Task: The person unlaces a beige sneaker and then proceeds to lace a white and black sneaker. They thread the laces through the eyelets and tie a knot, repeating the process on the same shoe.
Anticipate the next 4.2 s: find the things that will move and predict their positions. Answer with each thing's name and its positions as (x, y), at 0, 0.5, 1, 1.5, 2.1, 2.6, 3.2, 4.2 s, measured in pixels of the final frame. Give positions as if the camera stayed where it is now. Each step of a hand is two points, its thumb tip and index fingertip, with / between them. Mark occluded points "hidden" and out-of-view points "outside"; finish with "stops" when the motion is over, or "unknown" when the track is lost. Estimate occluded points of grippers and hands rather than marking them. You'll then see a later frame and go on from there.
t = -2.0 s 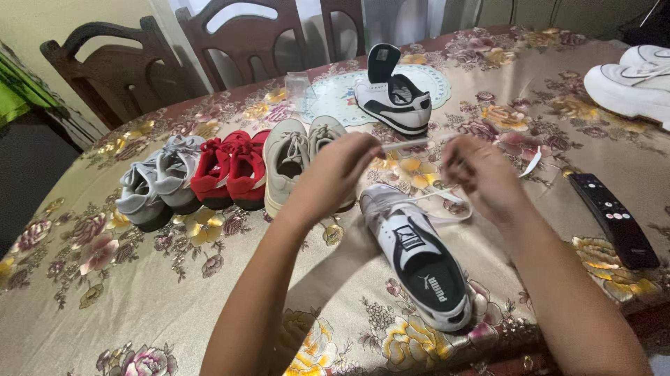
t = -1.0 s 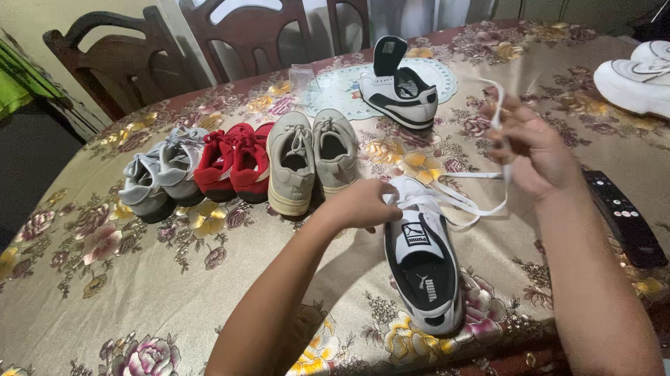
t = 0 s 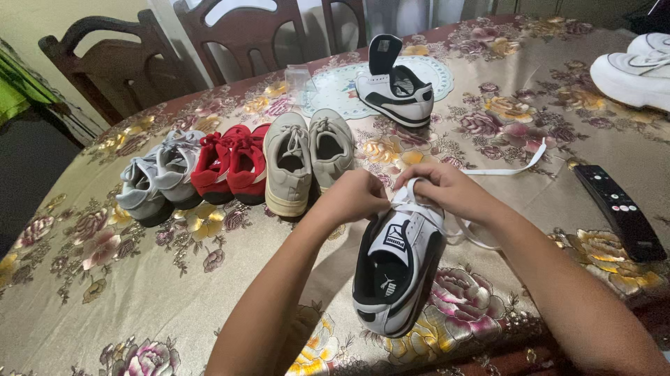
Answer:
white and black Puma sneaker: (401, 256) (398, 257) (399, 255) (396, 255) (393, 255) (393, 255) (388, 238) (384, 243)
white shoelace: (431, 211) (426, 210) (422, 205) (417, 202) (413, 203) (415, 196) (400, 185) (344, 202)
left hand: (386, 206)/(379, 207) (386, 206)/(385, 203) (386, 203)/(382, 206) (387, 203)/(383, 206) (385, 202)/(382, 204) (382, 199)/(378, 207) (369, 173)/(364, 165) (245, 126)/(247, 119)
right hand: (411, 190)/(399, 193) (409, 182)/(403, 183) (404, 203)/(404, 201) (401, 211)/(405, 204) (398, 211)/(403, 205) (390, 212)/(396, 204) (386, 199)/(389, 160) (391, 193)/(393, 161)

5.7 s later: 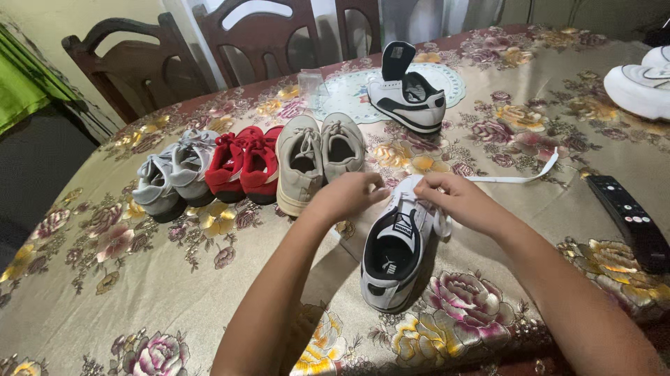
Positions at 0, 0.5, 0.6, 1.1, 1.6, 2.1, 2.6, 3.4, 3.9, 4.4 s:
white and black Puma sneaker: (399, 242) (402, 242) (402, 243) (398, 246) (376, 262) stops
white shoelace: (419, 202) (410, 202) (410, 202) (408, 198) (419, 172) (404, 185) (391, 219) (358, 197) (341, 220) (339, 222)
left hand: (390, 196)/(381, 190) (387, 182)/(386, 192) (383, 182)/(384, 194) (365, 199)/(356, 208) (400, 168)/(406, 179) (374, 184)/(374, 208) (415, 162)/(428, 175) (258, 86)/(276, 94) (278, 93)/(284, 89) (216, 87)/(215, 65)
right hand: (416, 190)/(420, 203) (406, 212)/(423, 213) (407, 211)/(426, 212) (424, 186)/(417, 196) (441, 163)/(432, 172) (475, 131)/(466, 147) (405, 218)/(413, 216) (406, 198)/(406, 184) (389, 242)/(366, 204) (384, 214)/(385, 199)

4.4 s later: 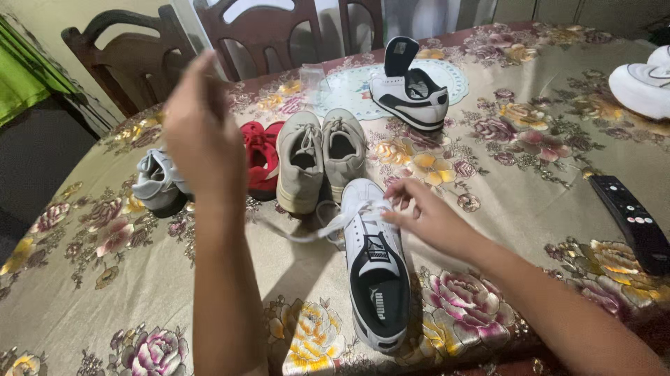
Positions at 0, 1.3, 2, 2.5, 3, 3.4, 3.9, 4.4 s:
white and black Puma sneaker: (375, 263) (399, 255) (408, 253) stops
white shoelace: (340, 221) (356, 229) (350, 254) stops
left hand: (216, 80)/(215, 57) (386, 201)/(385, 195) (398, 182)/(393, 167) (403, 190)/(394, 159) (404, 194)/(393, 163) (403, 194)/(393, 165) (397, 205)/(404, 182) (401, 197)/(396, 170)
right hand: (386, 214)/(387, 198) (400, 199)/(405, 209) (409, 190)/(401, 172) (409, 197)/(403, 174) (411, 198)/(403, 172) (424, 198)/(415, 173) (425, 208)/(416, 185) (424, 209)/(415, 187)

